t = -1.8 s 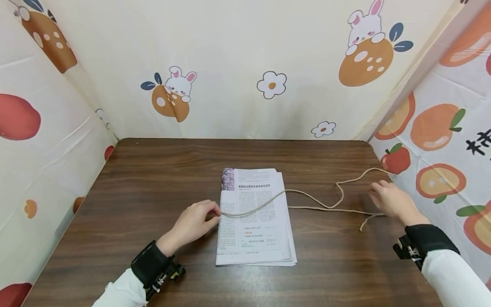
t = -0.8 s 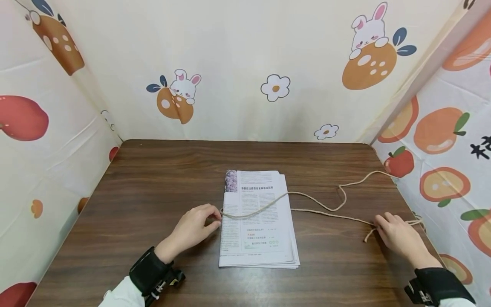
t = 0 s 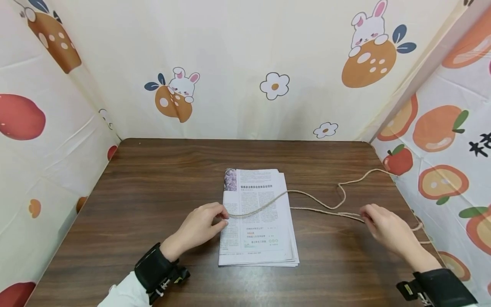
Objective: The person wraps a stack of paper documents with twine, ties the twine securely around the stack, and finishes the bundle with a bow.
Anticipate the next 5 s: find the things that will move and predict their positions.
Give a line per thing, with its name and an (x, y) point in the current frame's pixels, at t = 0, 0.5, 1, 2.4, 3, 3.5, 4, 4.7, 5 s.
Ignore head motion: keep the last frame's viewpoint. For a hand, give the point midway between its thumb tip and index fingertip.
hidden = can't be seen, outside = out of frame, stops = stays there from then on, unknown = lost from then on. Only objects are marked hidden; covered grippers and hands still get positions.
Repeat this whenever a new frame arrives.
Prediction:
beige twine: (289, 191) (289, 191) (290, 191) (290, 190) (290, 191) (288, 191) (284, 193) (261, 208) (260, 208)
left hand: (227, 223) (255, 222) (284, 231) (242, 205) (223, 198) (188, 196) (151, 204) (115, 221) (111, 226)
right hand: (365, 219) (327, 218) (297, 228) (358, 243) (351, 224) (322, 187) (280, 174) (248, 184) (256, 189)

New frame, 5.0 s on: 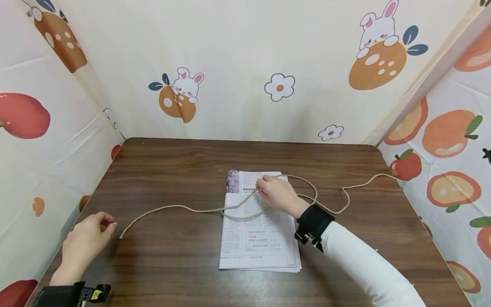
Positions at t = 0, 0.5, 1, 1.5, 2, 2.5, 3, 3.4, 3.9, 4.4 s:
beige twine: (262, 211) (265, 211) (260, 213) (256, 212) (261, 192) (262, 192) stops
left hand: (112, 226) (197, 212) (245, 217) (246, 216) (235, 200) (227, 197) (225, 197) (222, 197) stops
right hand: (259, 191) (273, 202) (272, 217) (265, 222) (248, 218) (233, 211) (245, 225) (276, 236) (281, 238) (248, 224)

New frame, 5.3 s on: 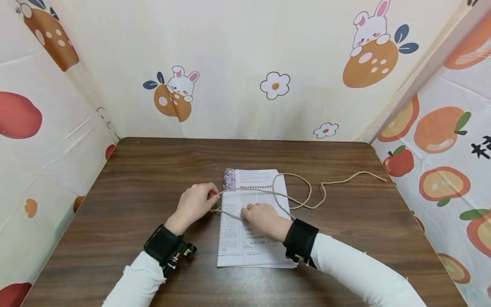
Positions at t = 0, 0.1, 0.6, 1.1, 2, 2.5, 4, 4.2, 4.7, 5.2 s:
beige twine: (262, 191) (263, 191) (264, 192) (264, 192) (267, 195) (266, 195) (271, 201) (268, 205) (265, 210) (264, 212)
left hand: (217, 197) (217, 197) (215, 198) (219, 200) (248, 222) (264, 235) (194, 226) (175, 223) (154, 213) (182, 214)
right hand: (247, 220) (252, 223) (270, 233) (259, 234) (289, 205) (306, 204) (317, 206) (320, 207) (330, 207) (318, 204)

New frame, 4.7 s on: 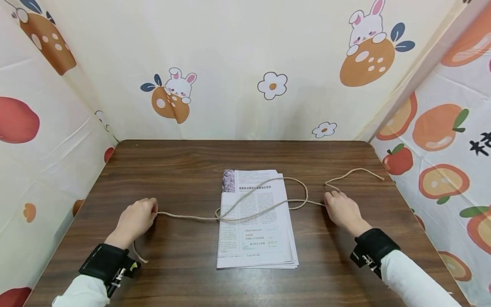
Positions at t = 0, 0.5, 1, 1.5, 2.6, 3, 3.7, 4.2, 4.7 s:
beige twine: (264, 211) (264, 212) (264, 212) (258, 208) (257, 210) (256, 209) (255, 202) stops
left hand: (152, 216) (181, 216) (210, 224) (180, 228) (219, 217) (216, 218) (184, 225) (197, 221) (219, 216)
right hand: (330, 206) (317, 204) (311, 206) (326, 202) (300, 199) (301, 201) (309, 194) (301, 197) (293, 200)

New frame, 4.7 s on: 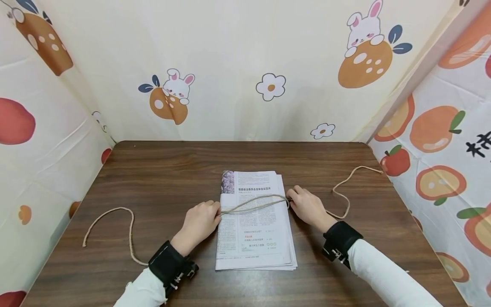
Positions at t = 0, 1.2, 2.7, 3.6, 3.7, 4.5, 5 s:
beige twine: (253, 205) (253, 207) (251, 213) (247, 197) stops
stack of printed papers: (254, 220) (254, 220) (254, 220) (244, 208) (244, 208) (245, 203) (245, 203)
left hand: (217, 218) (205, 225) (237, 255) (211, 225) (211, 222) (205, 209) (203, 210)
right hand: (292, 201) (294, 190) (270, 179) (289, 191) (289, 192) (291, 197) (283, 189)

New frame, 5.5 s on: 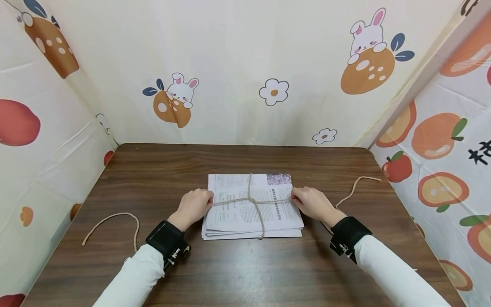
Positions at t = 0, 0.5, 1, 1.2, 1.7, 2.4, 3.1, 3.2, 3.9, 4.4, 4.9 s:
beige twine: (252, 200) (256, 201) (256, 202) (256, 201) (256, 200) (255, 200) (255, 202) (255, 203) (255, 203) (259, 196) (260, 177)
stack of printed papers: (252, 205) (255, 207) (255, 207) (255, 206) (255, 206) (254, 206) (254, 208) (254, 208) (254, 209) (256, 200) (258, 174)
left hand: (210, 206) (213, 206) (211, 208) (211, 208) (211, 206) (211, 202) (209, 206) (209, 206) (209, 204) (209, 197) (207, 176)
right hand: (294, 201) (298, 202) (300, 201) (301, 201) (301, 200) (299, 200) (296, 202) (296, 203) (295, 204) (301, 194) (307, 175)

